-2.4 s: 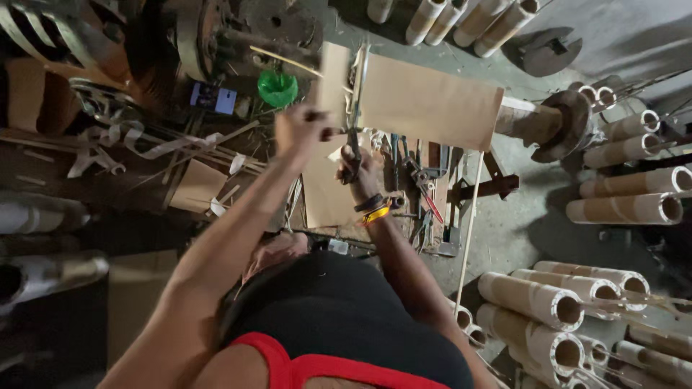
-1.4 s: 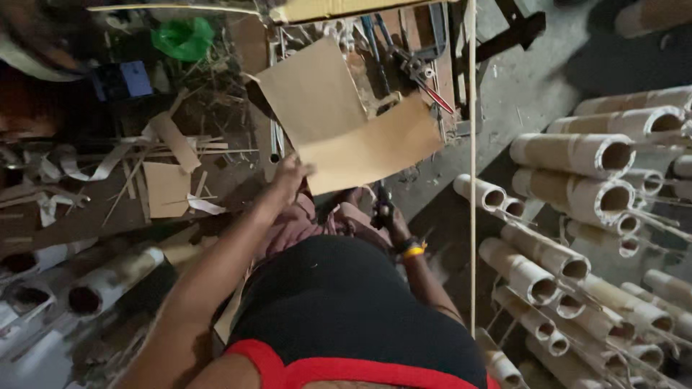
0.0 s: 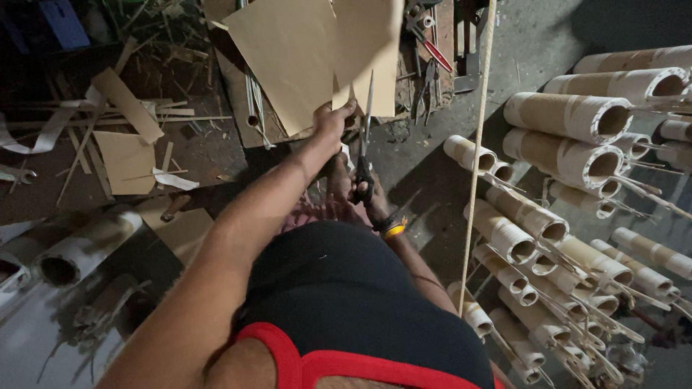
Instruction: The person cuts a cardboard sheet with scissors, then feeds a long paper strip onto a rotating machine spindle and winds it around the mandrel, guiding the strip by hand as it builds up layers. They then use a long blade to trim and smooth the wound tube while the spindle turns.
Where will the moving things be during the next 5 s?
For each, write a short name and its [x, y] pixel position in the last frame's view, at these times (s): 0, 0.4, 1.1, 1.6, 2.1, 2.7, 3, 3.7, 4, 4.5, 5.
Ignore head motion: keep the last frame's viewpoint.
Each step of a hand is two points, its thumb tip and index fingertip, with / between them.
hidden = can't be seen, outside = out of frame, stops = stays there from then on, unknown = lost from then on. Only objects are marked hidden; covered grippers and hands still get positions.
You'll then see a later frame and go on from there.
black-handled scissors: [364, 157] [362, 150] [368, 135] [375, 105] [388, 64] [366, 40] [355, 47] stops
wide tan cardboard strip: [365, 52] [363, 52] [368, 77] [363, 86] [359, 94] [317, 92] [363, 74] outside outside outside outside
narrow cardboard offcut: hidden hidden hidden [392, 88] [395, 68] [333, 113] stops
left hand: [362, 89]/[361, 88] [361, 91]/[361, 86] [364, 130]/[362, 130] [362, 139]/[359, 136] [359, 141]/[358, 127] [326, 122]/[322, 109] [366, 109]/[334, 37] outside outside outside outside
right hand: [358, 169]/[347, 159] [348, 165]/[346, 167] [356, 147]/[347, 149] [364, 126]/[349, 131] [361, 96]/[355, 83] [348, 42]/[368, 13] [342, 73]/[351, 40] outside outside outside outside

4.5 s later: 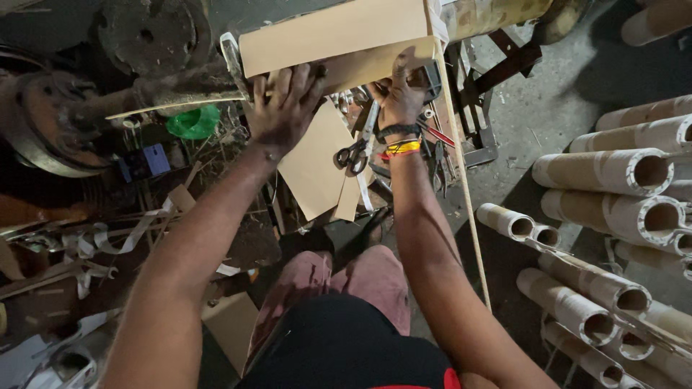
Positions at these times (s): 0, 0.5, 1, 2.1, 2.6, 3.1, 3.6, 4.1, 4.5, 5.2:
long narrow paper strip: [463, 178] [463, 178] [463, 178] [463, 178] [463, 178] [463, 178] [455, 188] [455, 199] [448, 191] [439, 194]
left hand: [323, 94]/[332, 62] [317, 80]/[336, 44] [340, 94]/[350, 55] [350, 78]/[343, 37] [350, 83]/[357, 42] [345, 87]/[347, 48] [345, 90]/[350, 44] [343, 91]/[348, 46] [340, 94]/[343, 49] [336, 95]/[338, 52]
right hand: [401, 41]/[392, 48] [407, 42]/[386, 63] [399, 39]/[381, 58] [403, 43]/[388, 47] [401, 56]/[388, 64] [501, 147]/[498, 145] [436, 42]/[429, 56] [421, 46]/[422, 59] [425, 45]/[417, 61] [416, 49]/[408, 62]

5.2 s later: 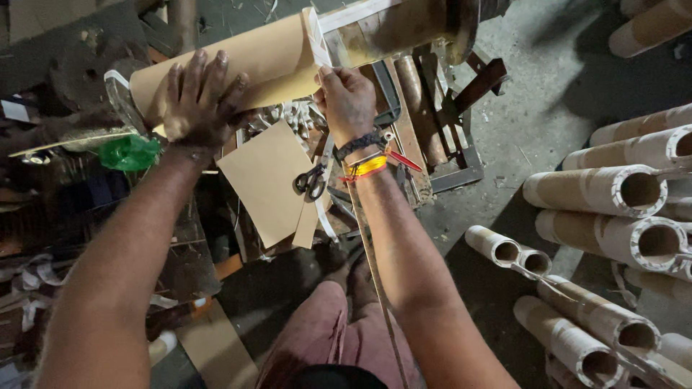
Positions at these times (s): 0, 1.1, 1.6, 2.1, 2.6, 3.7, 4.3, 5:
wide tan cardboard strip: [254, 95] [250, 77] [248, 67] [243, 52] [249, 52] hidden hidden hidden
long narrow paper strip: [358, 216] [366, 207] [370, 204] [371, 189] [372, 201] [375, 206] [374, 228] [375, 223]
cardboard-wrapped tube on mandrel: [229, 73] [221, 70] [222, 76] [220, 74] [226, 74] [242, 67] [218, 81] [218, 76]
left hand: [257, 118]/[244, 76] [249, 104]/[235, 50] [249, 92]/[232, 37] [245, 80]/[232, 29] [245, 81]/[231, 32] [226, 31]/[220, 36] [261, 150]/[230, 110] [263, 285]/[242, 244]
right hand: [323, 69]/[318, 83] [321, 37]/[321, 56] [318, 21]/[326, 39] [311, 7]/[346, 34] [328, 52]/[333, 76] [336, 85]/[344, 96] [339, 107]/[350, 127] [343, 106]/[351, 121]

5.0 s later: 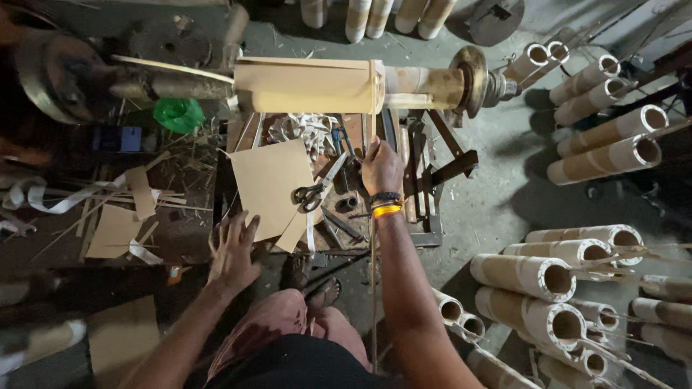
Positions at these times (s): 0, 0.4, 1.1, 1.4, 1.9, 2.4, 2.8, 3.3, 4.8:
long narrow paper strip: [374, 227] [374, 232] [372, 242] [374, 248] [372, 245] [370, 250] [369, 250] [371, 248] [365, 253]
left hand: [258, 260]/[255, 219] [257, 267]/[245, 236] [250, 295]/[238, 263] [252, 296]/[242, 265] [246, 300]/[232, 269] [244, 309]/[231, 277] [246, 310]/[233, 278] [242, 308]/[230, 277] [247, 309]/[237, 277]
right hand: [375, 137]/[375, 150] [375, 140]/[375, 151] [374, 150]/[374, 165] [375, 153]/[375, 167] [373, 150]/[372, 164] [371, 156]/[370, 168] [371, 157]/[371, 169] [370, 154]/[371, 167] [367, 164]/[367, 176]

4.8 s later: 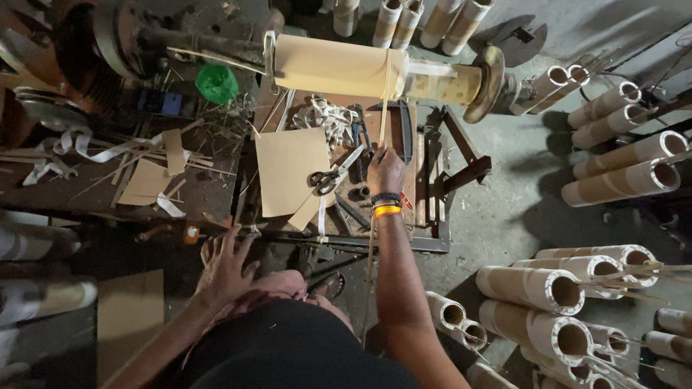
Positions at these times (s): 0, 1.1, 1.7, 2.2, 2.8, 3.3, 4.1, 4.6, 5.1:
long narrow paper strip: [373, 221] [368, 222] [370, 213] [371, 182] [373, 167] stops
short white tape piece: hidden hidden hidden hidden hidden hidden hidden [461, 118] [449, 126]
left hand: [257, 264]/[252, 233] [251, 270]/[244, 240] [254, 243]/[250, 211] [263, 205]/[261, 177] [271, 190]/[266, 162] [273, 191]/[271, 163] [287, 188]/[287, 163] [286, 191]/[287, 164] [292, 189]/[291, 162]
right hand: [382, 143]/[381, 156] [377, 146]/[376, 161] [380, 139]/[379, 149] [383, 133]/[381, 153] [429, 122]/[434, 116] [436, 110]/[437, 111] [441, 115]/[444, 109] [435, 113]/[453, 115] [434, 126]/[449, 121]

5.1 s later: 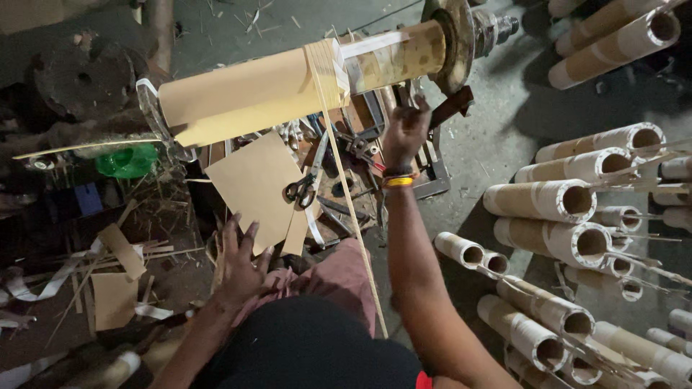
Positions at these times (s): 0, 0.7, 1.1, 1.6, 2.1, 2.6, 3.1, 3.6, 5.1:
long narrow paper strip: [355, 218] [355, 218] [355, 218] [357, 231] [364, 252] [365, 254] [361, 247] [359, 235] [365, 245]
short white tape piece: [419, 102] [391, 124] [337, 128] [330, 120] [327, 110] [328, 109] [327, 100] [327, 94] [335, 96]
left hand: [270, 250]/[256, 222] [278, 248]/[262, 221] [341, 126]/[328, 123] [318, 131]/[316, 130] [312, 119]/[306, 123] [311, 118]/[310, 116] [314, 99]/[303, 104] [309, 80]/[300, 88] [327, 99]/[319, 102]
right hand: [401, 107]/[418, 95] [367, 130]/[374, 132] [328, 150]/[328, 135] [362, 166]/[336, 179] [343, 165]/[339, 182] [337, 156]/[333, 175] [326, 137]/[337, 127] [321, 97]/[325, 108] [331, 121]/[325, 135]

